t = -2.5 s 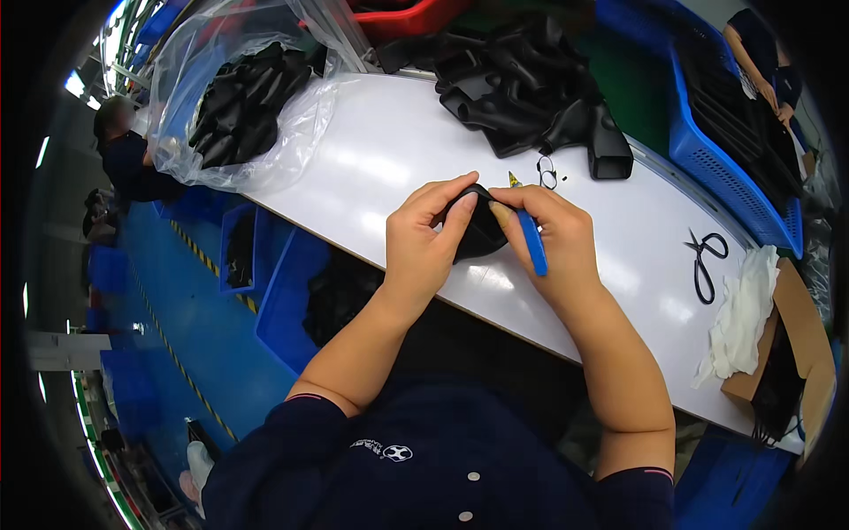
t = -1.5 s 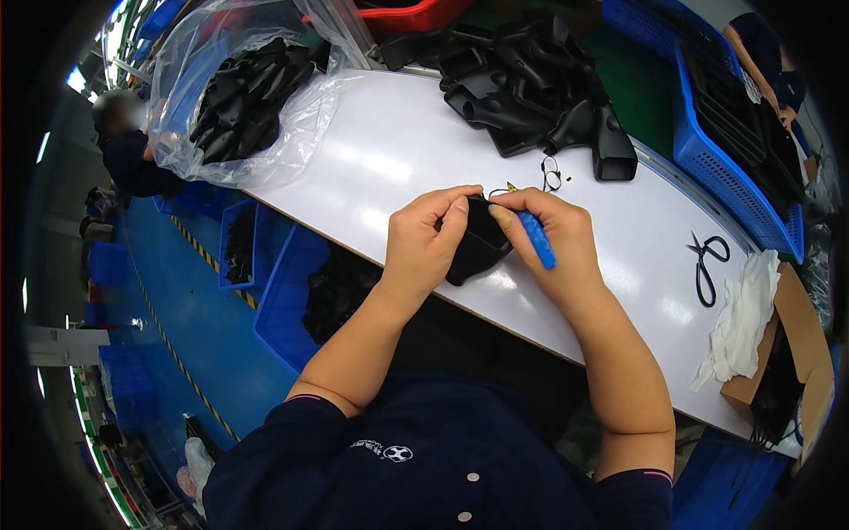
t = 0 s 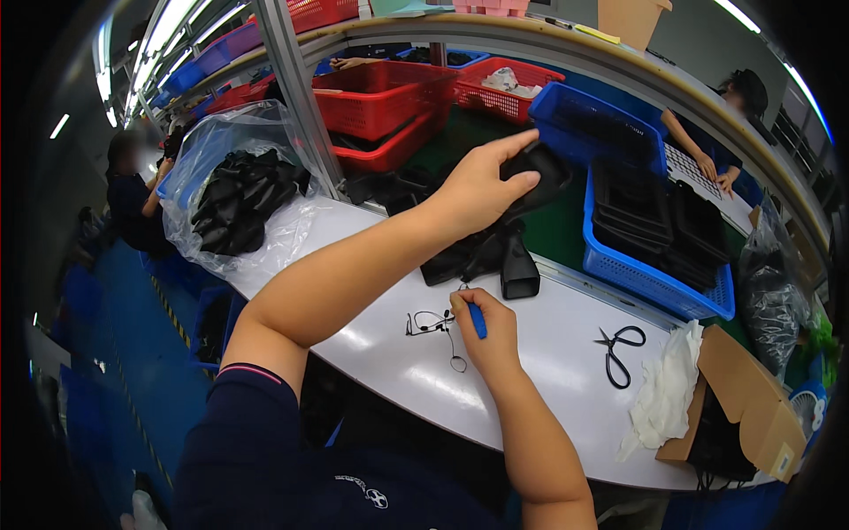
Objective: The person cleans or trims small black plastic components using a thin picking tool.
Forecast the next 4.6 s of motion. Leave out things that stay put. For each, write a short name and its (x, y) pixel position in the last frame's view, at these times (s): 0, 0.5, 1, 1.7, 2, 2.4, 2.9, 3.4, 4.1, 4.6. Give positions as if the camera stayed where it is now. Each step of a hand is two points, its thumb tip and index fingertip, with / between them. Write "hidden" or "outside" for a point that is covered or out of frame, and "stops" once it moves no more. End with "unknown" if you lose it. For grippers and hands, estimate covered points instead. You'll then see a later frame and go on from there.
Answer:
blue-handled picking tool: (476, 317) (472, 316) (470, 321) (464, 326) (472, 324) (480, 318) (483, 327) (497, 327) (504, 326) (504, 328)
left hand: (541, 182)/(536, 137) (381, 110)/(372, 86) (364, 124)/(359, 116) (382, 155)/(366, 136) (384, 154)/(377, 115) (401, 203)/(398, 199) (250, 230)/(248, 217) (237, 188)/(211, 185) (242, 227)/(228, 207) (223, 195)/(217, 178)
right hand: (456, 299)/(457, 300) (452, 302)/(452, 301) (447, 304)/(449, 302) (441, 311)/(444, 309) (446, 310)/(448, 307) (453, 301)/(454, 296) (459, 310)/(460, 309) (473, 309)/(475, 306) (480, 308)/(482, 308) (480, 311)/(479, 309)

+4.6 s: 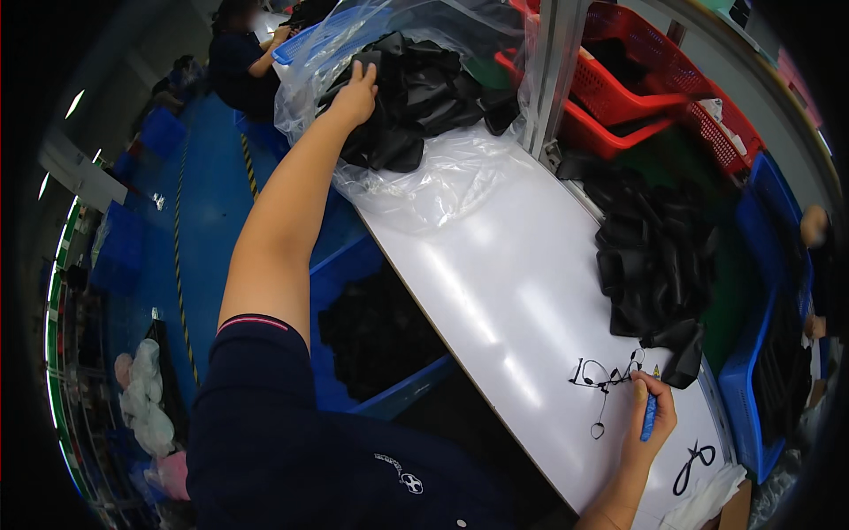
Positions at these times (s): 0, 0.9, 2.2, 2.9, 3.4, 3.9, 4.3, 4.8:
blue-handled picking tool: (650, 412) (634, 399) (644, 402) (645, 400) (641, 401) (658, 391) (670, 390) (684, 421)
black plastic component: hidden hidden hidden hidden hidden hidden (669, 271) (700, 313)
right hand: (640, 383)/(639, 378) (628, 374)/(635, 366) (635, 377)/(638, 368) (636, 375)/(641, 368) (632, 377)/(637, 369) (657, 366)/(657, 352) (671, 367)/(680, 344) (687, 398)/(690, 378)

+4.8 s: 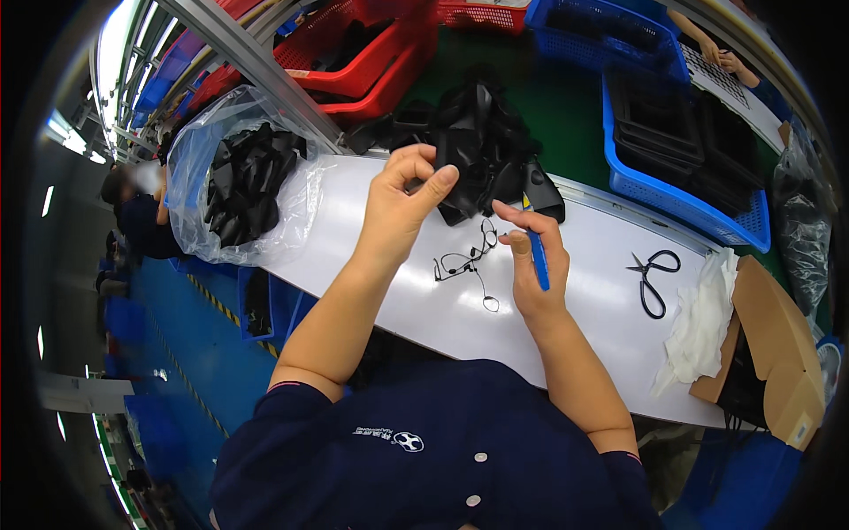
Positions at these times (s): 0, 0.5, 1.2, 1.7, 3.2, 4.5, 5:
blue-handled picking tool: (536, 252) (526, 243) (524, 257) (519, 267) (519, 276) (510, 289) (517, 261)
black plastic component: (458, 166) (476, 245) (446, 224) (443, 229) (455, 260) (457, 271) (458, 262)
left hand: (453, 173)/(439, 190) (469, 240)/(469, 219) (441, 222)/(446, 222) (438, 230)/(443, 228) (455, 262)/(446, 252) (459, 275)/(447, 269) (447, 253)/(456, 239)
right hand: (511, 232)/(509, 215) (491, 235)/(508, 220) (491, 251)/(498, 223) (484, 256)/(489, 244) (478, 270)/(482, 256) (504, 250)/(509, 240) (482, 257)/(483, 254)

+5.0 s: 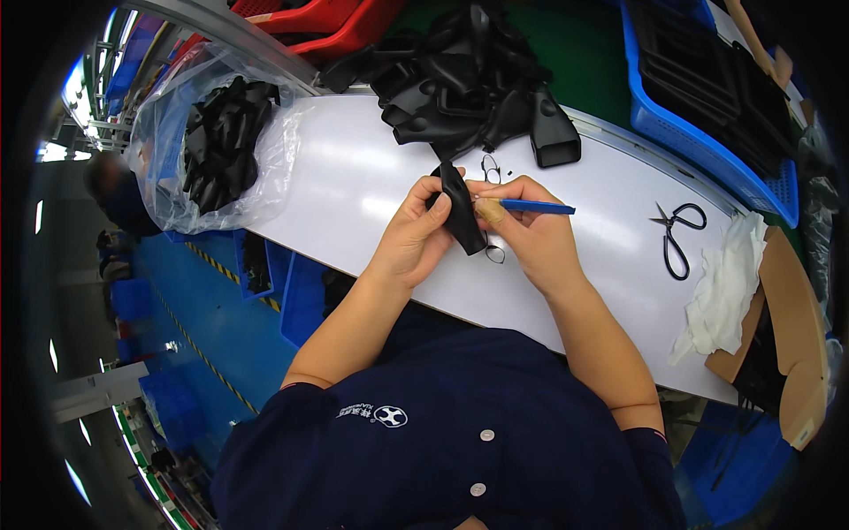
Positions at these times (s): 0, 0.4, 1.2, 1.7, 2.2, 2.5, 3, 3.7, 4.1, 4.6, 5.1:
blue-handled picking tool: (528, 205) (534, 206) (546, 213) (547, 209) (548, 202) (512, 227) (496, 235) (509, 230) (549, 210) (545, 205) (535, 212)
black plastic component: (456, 207) (452, 194) (456, 190) (446, 185) (465, 192) (454, 189) (468, 202) (462, 204) (493, 177) (482, 186) (442, 183)
left hand: (442, 197)/(453, 179) (464, 199)/(467, 184) (488, 213)/(476, 211) (474, 207)/(458, 211) (482, 233)/(472, 218) (464, 203)/(465, 210) (462, 196)/(480, 206) (414, 184)/(434, 204) (414, 219)/(426, 210) (478, 223)/(472, 170) (439, 187)/(452, 180)
right hand: (485, 201)/(486, 196) (491, 199)/(489, 189) (503, 200)/(497, 183) (521, 180)/(521, 173) (516, 179)/(498, 174) (470, 222)/(477, 194) (462, 239)/(479, 216) (477, 226)/(491, 209) (500, 191)/(521, 183) (502, 188)/(513, 190) (502, 189)/(502, 158)

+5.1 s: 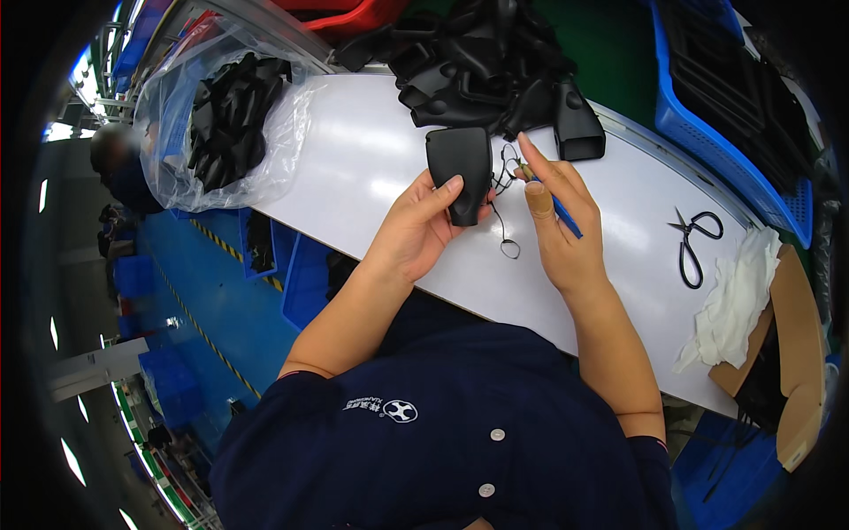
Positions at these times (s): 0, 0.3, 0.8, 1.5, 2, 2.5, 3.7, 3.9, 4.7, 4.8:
blue-handled picking tool: (557, 208) (541, 219) (539, 226) (543, 223) (548, 217) (552, 221) (597, 203) (567, 186) (541, 198) (546, 196)
black plastic component: (460, 170) (464, 167) (461, 169) (452, 193) (460, 166) (462, 172) (463, 180) (455, 190) (493, 187) (492, 190)
left hand: (458, 174)/(470, 168) (454, 174)/(472, 169) (455, 178)/(472, 173) (452, 203)/(458, 191) (459, 174)/(477, 175) (468, 184)/(480, 180) (472, 195)/(471, 185) (449, 203)/(467, 197) (485, 191)/(482, 155) (488, 190)/(464, 139)
right hand: (525, 181)/(526, 149) (504, 203)/(511, 188) (499, 212)/(506, 198) (526, 192)/(539, 191) (503, 210)/(510, 192) (505, 209)/(512, 194) (575, 169)/(587, 168) (533, 171)/(539, 170) (492, 212)/(521, 157) (499, 211)/(522, 158)

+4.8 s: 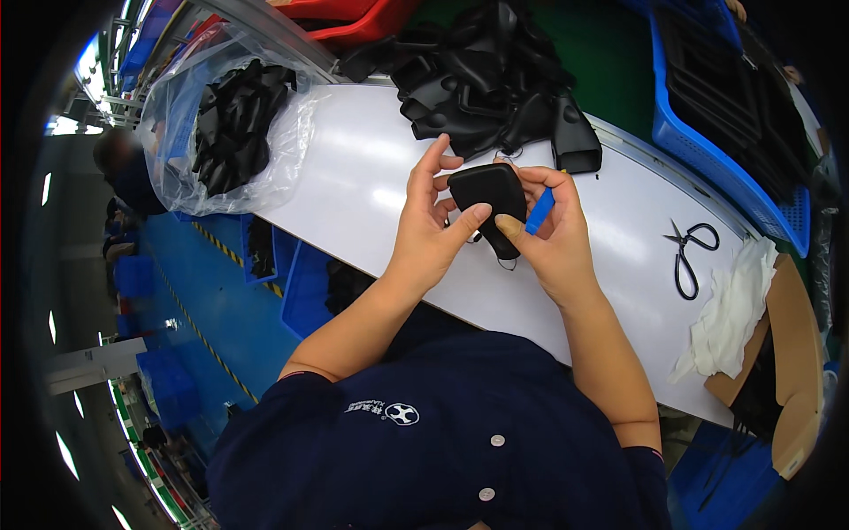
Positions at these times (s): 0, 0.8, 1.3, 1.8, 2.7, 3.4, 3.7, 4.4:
blue-handled picking tool: (543, 208) (531, 214) (526, 229) (539, 233) (540, 233) (561, 221) (551, 227) (556, 217)
black plastic component: (490, 201) (497, 194) (482, 196) (478, 192) (470, 184) (477, 176) (476, 180) (491, 203)
left hand: (486, 201)/(464, 152) (446, 157)/(446, 129) (485, 201)/(475, 198) (390, 142)/(408, 135) (488, 194)/(482, 187) (370, 153)/(377, 127) (482, 189)/(464, 151) (498, 204)/(505, 161)
right hand: (496, 222)/(519, 171) (492, 224)/(522, 174) (497, 223)/(508, 198) (504, 222)/(516, 206) (495, 221)/(509, 202) (516, 204)/(530, 187) (510, 210)/(524, 191) (510, 206)/(530, 178)

